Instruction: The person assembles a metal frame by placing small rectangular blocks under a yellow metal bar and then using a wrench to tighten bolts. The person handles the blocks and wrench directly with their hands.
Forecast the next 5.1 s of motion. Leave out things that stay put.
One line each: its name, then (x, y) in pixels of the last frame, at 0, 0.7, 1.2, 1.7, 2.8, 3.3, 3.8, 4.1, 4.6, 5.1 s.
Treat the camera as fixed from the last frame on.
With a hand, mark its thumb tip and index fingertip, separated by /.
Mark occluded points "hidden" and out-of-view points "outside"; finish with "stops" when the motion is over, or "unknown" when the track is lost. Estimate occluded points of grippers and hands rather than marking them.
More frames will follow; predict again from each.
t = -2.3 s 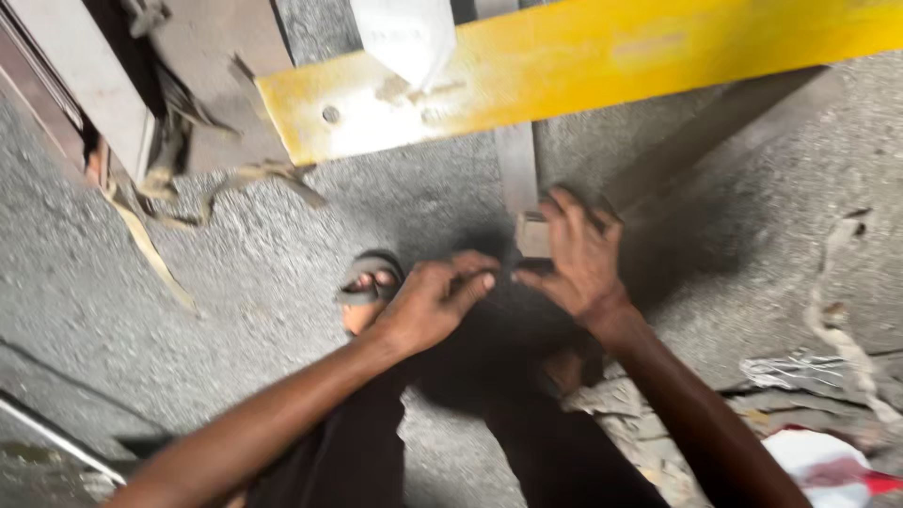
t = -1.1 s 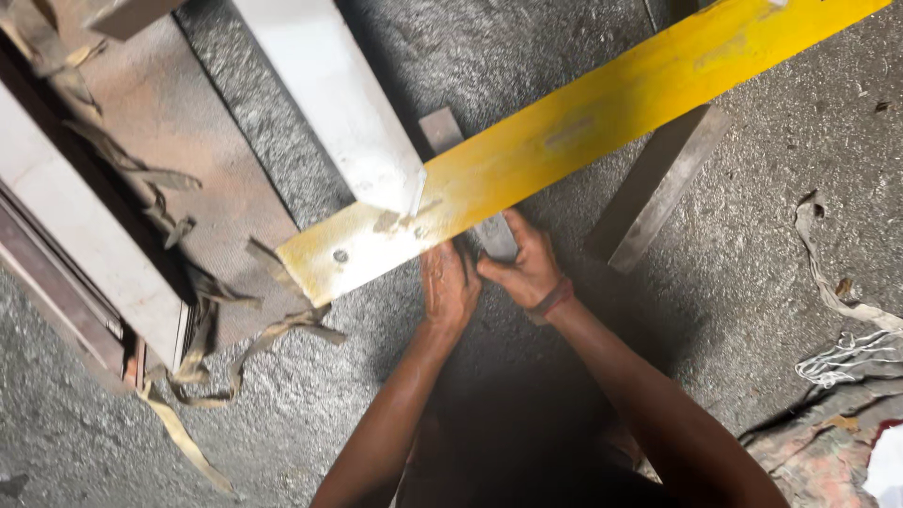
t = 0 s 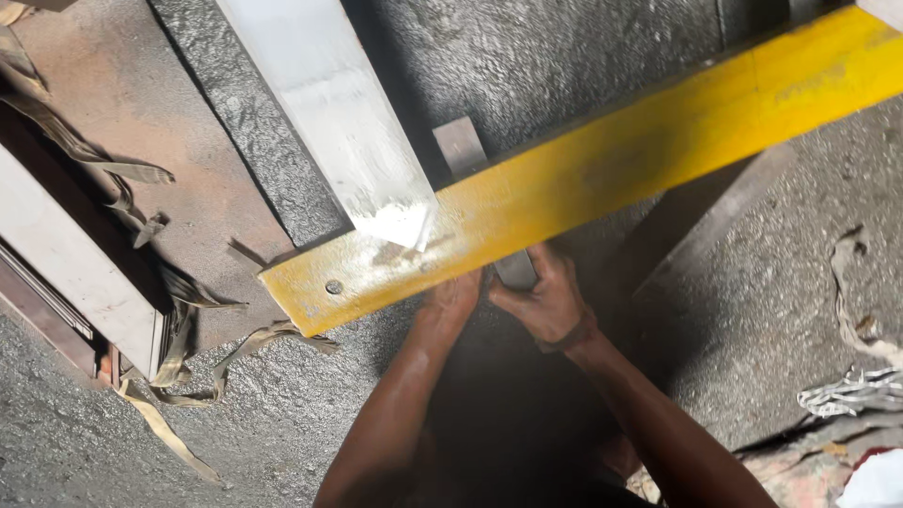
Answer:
brown square shim: hidden hidden hidden hidden (563, 343) (583, 355) (551, 271) (540, 260) (545, 266) (540, 274)
left hand: (477, 246)/(472, 231) (477, 254)/(475, 226) (452, 300)/(455, 261) (467, 308)/(458, 274) (498, 355)/(487, 319) (538, 316)/(499, 277) (525, 308)/(514, 290) stops
right hand: (492, 281)/(499, 246) (490, 268)/(495, 232) (490, 276)/(499, 230) (488, 274)/(502, 223) (561, 359)/(567, 315) (565, 369)/(593, 332) (575, 263)/(572, 238) (547, 282)/(557, 235) (550, 280)/(552, 240) (530, 285)/(538, 234)

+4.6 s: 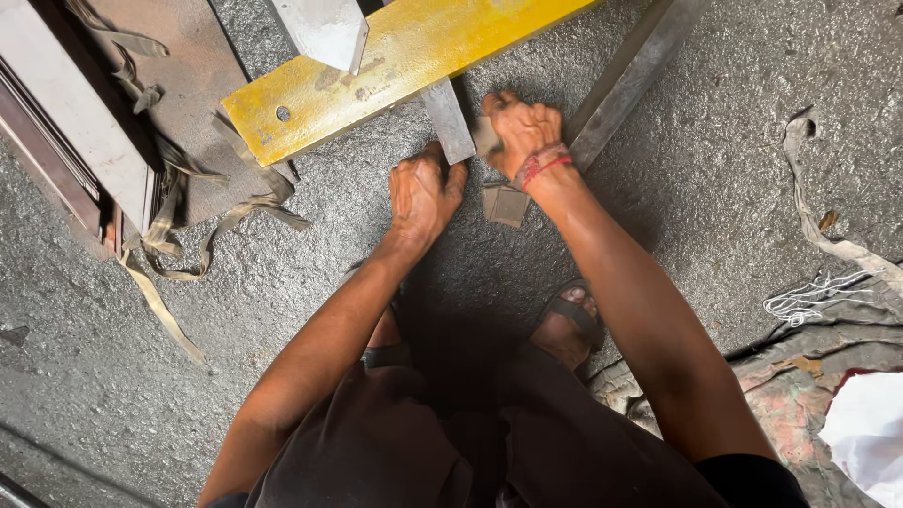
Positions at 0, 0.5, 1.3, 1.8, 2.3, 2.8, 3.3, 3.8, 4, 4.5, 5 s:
brown square shim: hidden hidden hidden hidden hidden hidden (507, 201) (510, 201) (510, 202) (509, 196) (505, 106)
left hand: (456, 164)/(447, 151) (456, 164)/(446, 152) (455, 157)/(446, 139) (454, 158)/(434, 123) (455, 160)/(451, 132) (460, 167)/(449, 133) (461, 177)/(437, 126) (417, 192)/(416, 180) (450, 211)/(449, 203) (458, 211)/(458, 206) (436, 131)/(418, 118)
right hand: (495, 158)/(493, 112) (474, 159)/(476, 100) (472, 160)/(476, 116) (479, 166)/(472, 101) (476, 163)/(475, 109) (480, 168)/(484, 114) (512, 229)/(515, 186) (514, 226)/(522, 189) (511, 224)/(521, 192) (511, 228)/(522, 195) (513, 135)/(520, 98)

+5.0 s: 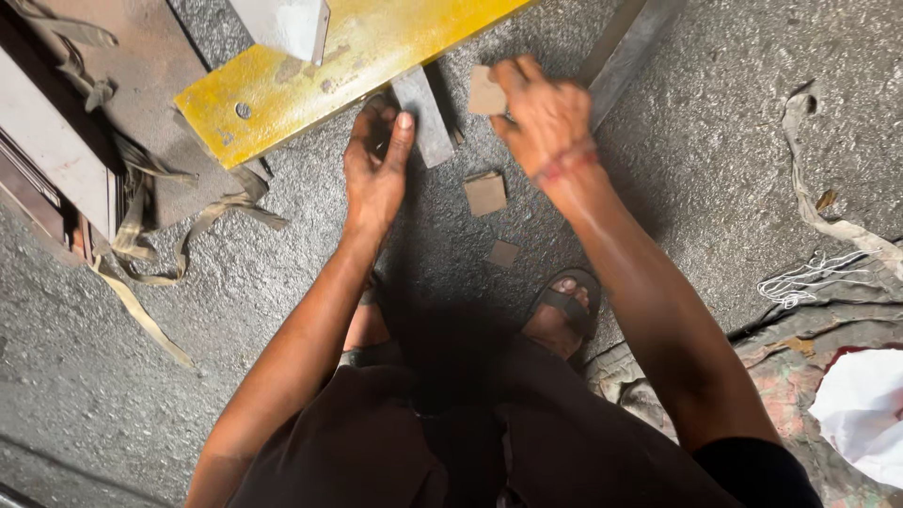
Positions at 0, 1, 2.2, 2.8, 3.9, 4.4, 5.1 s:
brown square shim: (487, 92) hidden (483, 58) (484, 63) (494, 45) stops
left hand: (413, 124)/(393, 108) (441, 102)/(413, 76) (444, 98)/(413, 77) (462, 121)/(386, 79) (452, 130)/(382, 85) (454, 132)/(383, 89) (450, 132)/(390, 85)
right hand: (497, 124)/(502, 84) (450, 68)/(468, 33) (469, 138)/(469, 106) (478, 93)/(507, 36) (466, 123)/(460, 89) (462, 123)/(459, 90) (463, 141)/(442, 91)

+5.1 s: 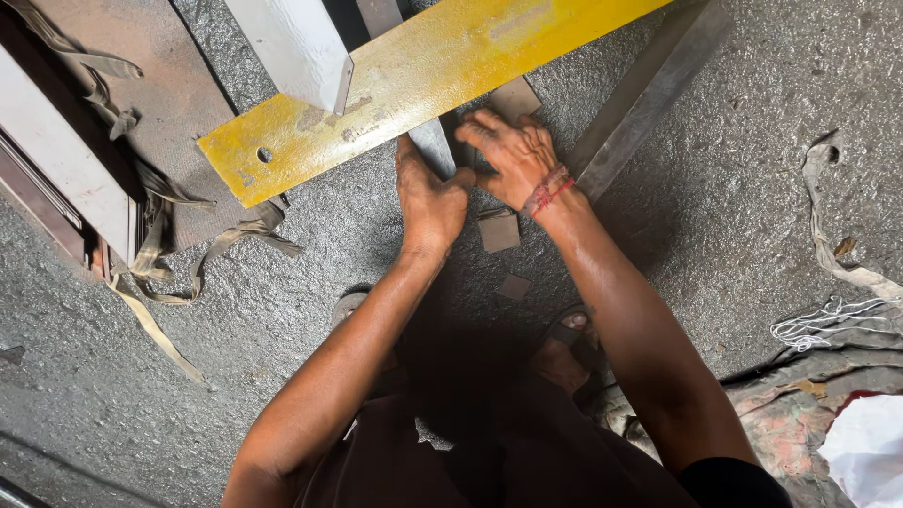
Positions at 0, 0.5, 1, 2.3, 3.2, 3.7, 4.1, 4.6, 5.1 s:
brown square shim: (515, 99) (515, 99) (481, 131) (476, 154) (494, 193) (474, 114) (489, 98) hidden hidden
right hand: (477, 178)/(458, 129) (488, 164)/(465, 128) (509, 150)/(497, 131) (480, 162)/(471, 139) (522, 210)/(493, 172) (482, 135)/(492, 86) (471, 108)/(474, 71) (470, 98)/(480, 60) (474, 97)/(487, 71)

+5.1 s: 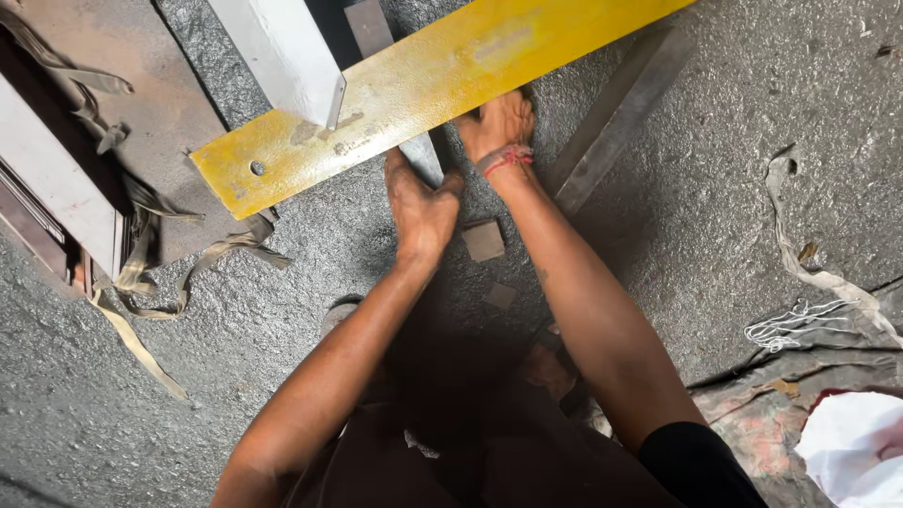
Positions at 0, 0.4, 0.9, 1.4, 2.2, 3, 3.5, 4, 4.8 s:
dark grey metal block: (622, 116) (622, 116) (622, 116) (622, 116) (622, 116) (622, 116) (622, 116) (622, 116) (647, 66)
brown square shim: hidden hidden hidden hidden (447, 18) (414, 24) hidden hidden hidden
left hand: (456, 173)/(395, 130) (453, 172)/(389, 131) (453, 177)/(393, 132) (452, 180)/(393, 134) (453, 177)/(394, 138) (453, 180)/(395, 138) (464, 159)/(392, 129) (444, 204)/(398, 165) (483, 261)/(481, 231)
right hand: (461, 112)/(474, 88) (453, 110)/(461, 90) (454, 108)/(460, 89) (467, 112)/(470, 91) (461, 72)/(473, 47) (401, 20)/(398, 3) (433, 47)/(441, 10) (575, 141)/(663, 132) (633, 119)/(647, 64)

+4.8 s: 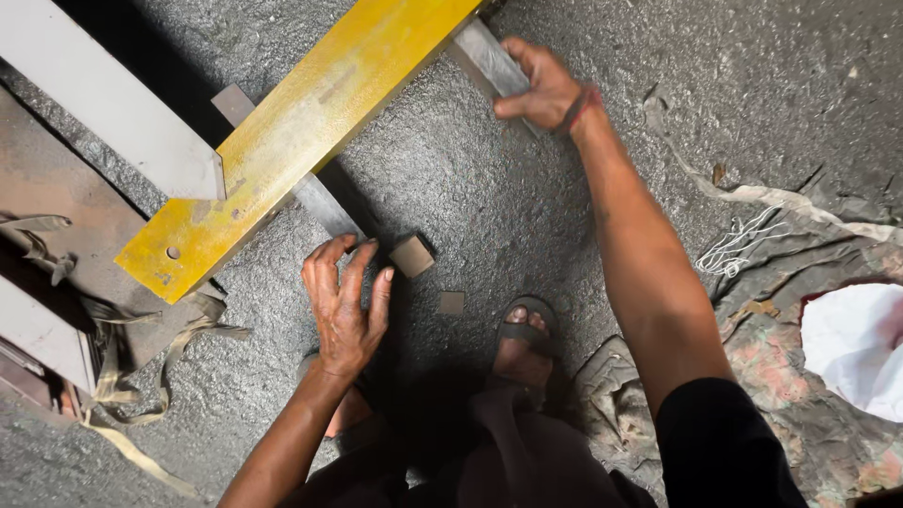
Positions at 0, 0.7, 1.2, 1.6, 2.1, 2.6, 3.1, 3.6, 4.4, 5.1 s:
dark grey metal block: (490, 63) (508, 69) (520, 87) (520, 87) (520, 87) (520, 87) (520, 87) (520, 87) (491, 53) (496, 56)
stack of brown square shims: (412, 255) (416, 258) (430, 245) (439, 236) (489, 208) (487, 205) (488, 210) (479, 206) (443, 76) (449, 71)
left hand: (387, 274)/(370, 248) (397, 302)/(409, 264) (414, 269)/(414, 243) (431, 252)/(435, 217) (486, 232)/(486, 195) (481, 227)/(476, 197) (487, 236)/(480, 197) (480, 234)/(475, 198) (431, 86)/(431, 89) (437, 72)/(435, 84)
right hand: (496, 111)/(488, 62) (522, 106)/(550, 64) (451, 256)/(466, 243) (476, 247)/(486, 232) (506, 215)/(510, 202) (505, 217)/(508, 202) (504, 225)/(509, 212) (514, 223)/(521, 213) (493, 76)/(500, 62) (494, 79)/(505, 66)

